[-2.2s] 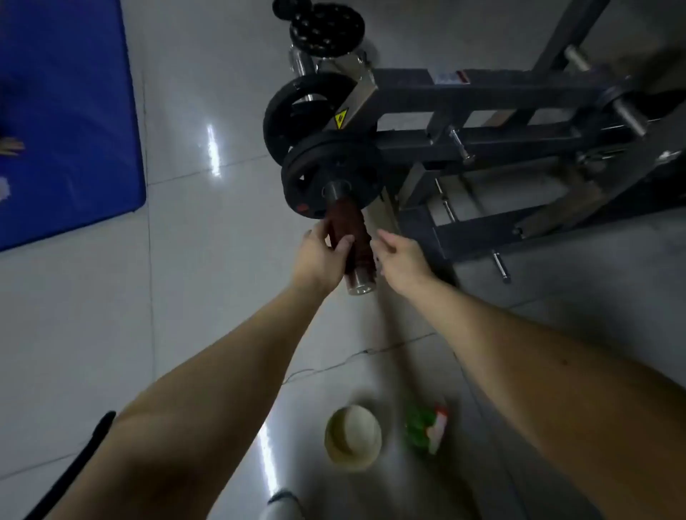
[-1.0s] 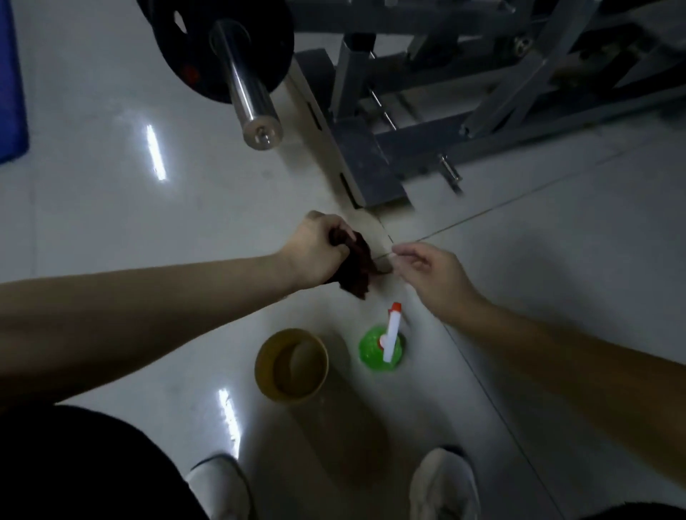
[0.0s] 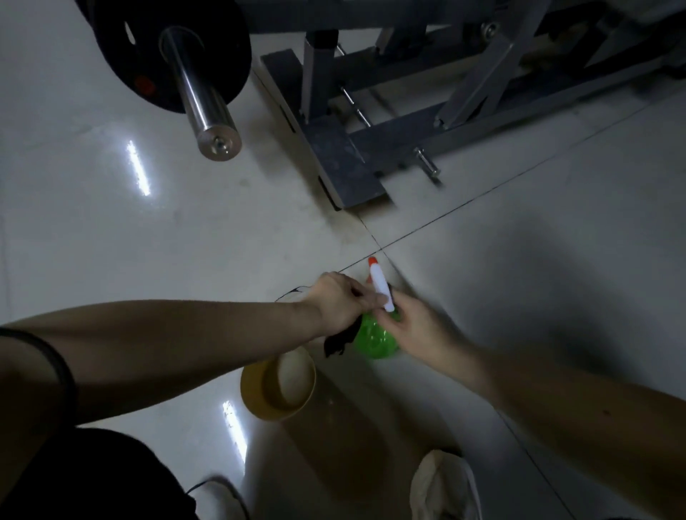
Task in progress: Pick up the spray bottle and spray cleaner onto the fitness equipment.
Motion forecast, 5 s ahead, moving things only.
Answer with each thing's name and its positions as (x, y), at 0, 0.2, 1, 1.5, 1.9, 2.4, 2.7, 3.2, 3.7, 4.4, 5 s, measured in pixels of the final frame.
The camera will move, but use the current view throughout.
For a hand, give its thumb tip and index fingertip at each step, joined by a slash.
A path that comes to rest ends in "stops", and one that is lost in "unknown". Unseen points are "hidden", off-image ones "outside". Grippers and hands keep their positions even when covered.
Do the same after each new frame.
green spray bottle with white and red nozzle: (377, 322) (395, 241) (351, 187) (329, 189) (320, 189) (309, 142) (321, 148) (362, 220) (389, 239) (437, 103) outside
dark red cleaning cloth: (342, 335) (346, 262) (334, 292) (316, 288) (309, 284) (301, 247) (321, 248) (329, 291) (362, 299) (407, 187) outside
left hand: (390, 297)/(378, 308) (376, 244)/(357, 241) (372, 235)/(357, 215) (359, 238)/(339, 221) (346, 230)/(328, 209) (325, 182)/(307, 158) (340, 188)/(320, 167) (373, 253)/(354, 235) (402, 264)/(386, 252) (481, 134)/(444, 106) outside
right hand: (381, 310)/(373, 297) (394, 198)/(391, 215) (317, 152)/(291, 87) (287, 154)/(252, 110) (281, 137)/(254, 83) (278, 83)/(262, 23) (287, 96)/(263, 51) (346, 183)/(343, 165) (371, 201)/(364, 190) (418, 61)/(426, 35) outside

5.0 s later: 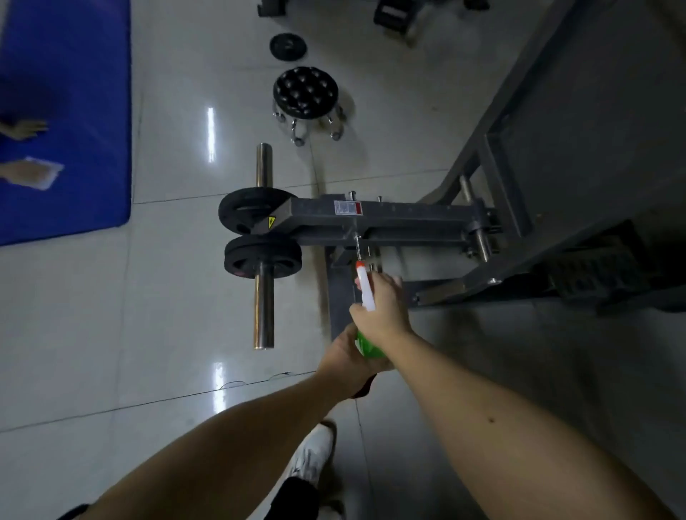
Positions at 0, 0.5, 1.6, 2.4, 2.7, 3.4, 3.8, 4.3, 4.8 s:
green spray bottle with white and red nozzle: (369, 332) (354, 289) (397, 310) (435, 320) (387, 365) (414, 360) (455, 351) (468, 338) (462, 341)
dark red cleaning cloth: (363, 386) (349, 336) (394, 348) (423, 354) (380, 400) (395, 392) (427, 383) (445, 378) (442, 378)
left hand: (395, 362)/(377, 332) (376, 309)/(361, 290) (414, 324)/(396, 312) (447, 339)/(426, 317) (402, 383)/(385, 367) (420, 382)/(407, 354) (456, 376)/(447, 342) (474, 360)/(467, 327) (468, 366)/(461, 334)
right hand: (357, 305)/(360, 283) (344, 262)/(345, 250) (383, 284)/(385, 285) (432, 291)/(431, 284) (377, 340)/(378, 332) (420, 333)/(424, 325) (464, 320)/(472, 310) (471, 314)/(486, 300) (457, 318)/(481, 297)

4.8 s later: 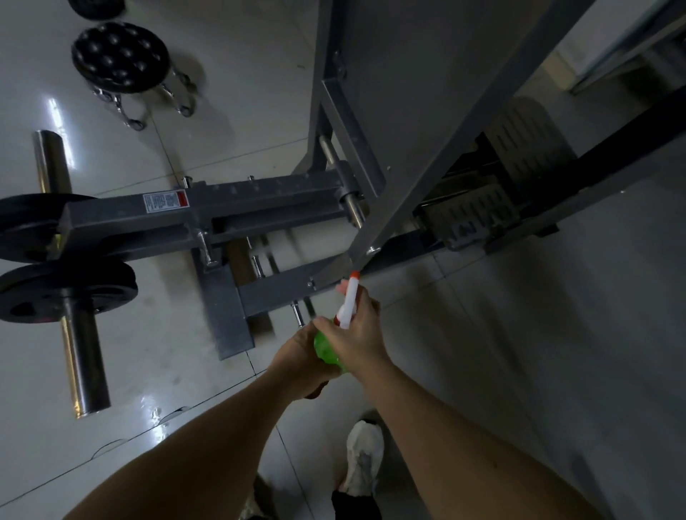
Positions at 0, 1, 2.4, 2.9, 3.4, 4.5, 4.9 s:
green spray bottle with white and red nozzle: (331, 340) (368, 318) hidden hidden hidden hidden outside
dark red cleaning cloth: (317, 390) (352, 374) hidden hidden hidden hidden (237, 84)
left hand: (344, 367)/(334, 329) (385, 348)/(371, 301) unknown
right hand: (317, 317)/(343, 282) (365, 265)/(380, 267) unknown

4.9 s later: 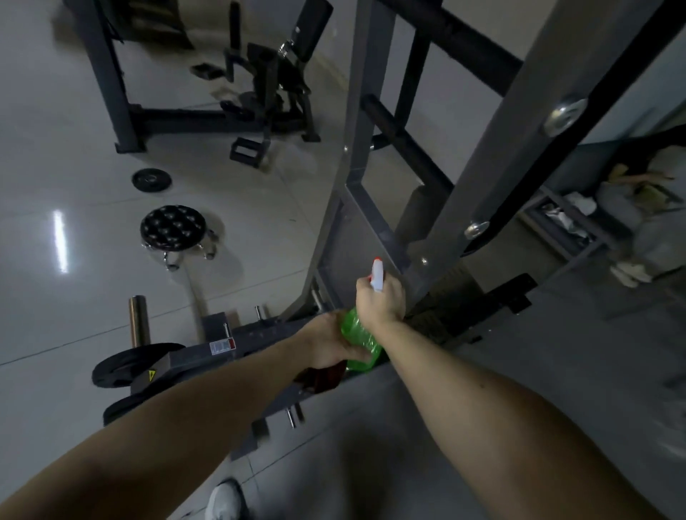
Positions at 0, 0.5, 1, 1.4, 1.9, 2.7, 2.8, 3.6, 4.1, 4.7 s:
green spray bottle with white and red nozzle: (362, 330) (346, 271) (368, 253) (374, 185) (362, 171) (339, 324) (339, 320) (332, 366) (311, 359) (277, 399)
dark red cleaning cloth: (324, 377) (304, 314) (317, 304) (320, 245) (312, 245) (303, 371) (307, 361) (306, 404) (295, 388) (265, 434)
left hand: (367, 361)/(362, 334) (350, 303)/(349, 271) (377, 287)/(372, 254) (386, 223)/(378, 175) (379, 209)/(364, 165) (348, 353)/(342, 324) (348, 345)/(341, 316) (337, 383)/(330, 359) (318, 371)/(308, 353) (292, 414)/(277, 394)
right hand: (366, 279)/(365, 284) (351, 219)/(356, 218) (376, 194)/(377, 203) (390, 106)/(389, 114) (369, 97)/(370, 109) (345, 286)/(348, 286) (343, 279)/(346, 279) (339, 329)/(350, 322) (308, 325)/(312, 325) (265, 370)/(269, 369)

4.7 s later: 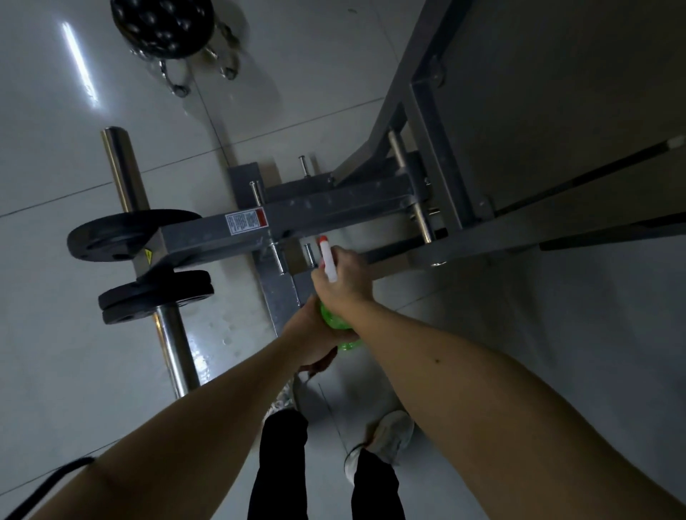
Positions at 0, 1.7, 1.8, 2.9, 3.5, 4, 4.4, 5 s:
green spray bottle with white and red nozzle: (337, 315) outside outside outside hidden hidden hidden hidden
dark red cleaning cloth: (319, 363) outside outside hidden hidden hidden hidden hidden
left hand: (361, 342)/(335, 302) outside outside outside outside unknown
right hand: (316, 270)/(322, 268) outside outside outside unknown

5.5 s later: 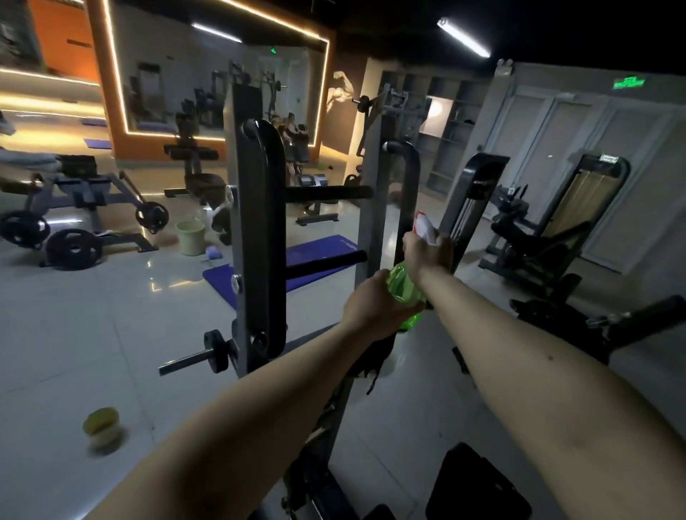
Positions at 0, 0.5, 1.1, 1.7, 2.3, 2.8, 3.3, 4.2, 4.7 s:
green spray bottle with white and red nozzle: (407, 281) (393, 338) (343, 360) (313, 448) (340, 440) (300, 501) outside outside outside
dark red cleaning cloth: (374, 355) (360, 402) (328, 436) outside (303, 504) outside outside outside outside
left hand: (425, 304)/(398, 282) (404, 354)/(389, 340) (368, 373)/(337, 360) (337, 467)/(306, 447) (351, 467)/(333, 431) outside/(297, 487) outside outside outside
right hand: (411, 234)/(405, 224) (390, 296)/(397, 291) (324, 317)/(326, 328) (298, 398)/(298, 409) (344, 391)/(341, 396) (288, 444)/(286, 452) (254, 476)/(260, 466) outside outside

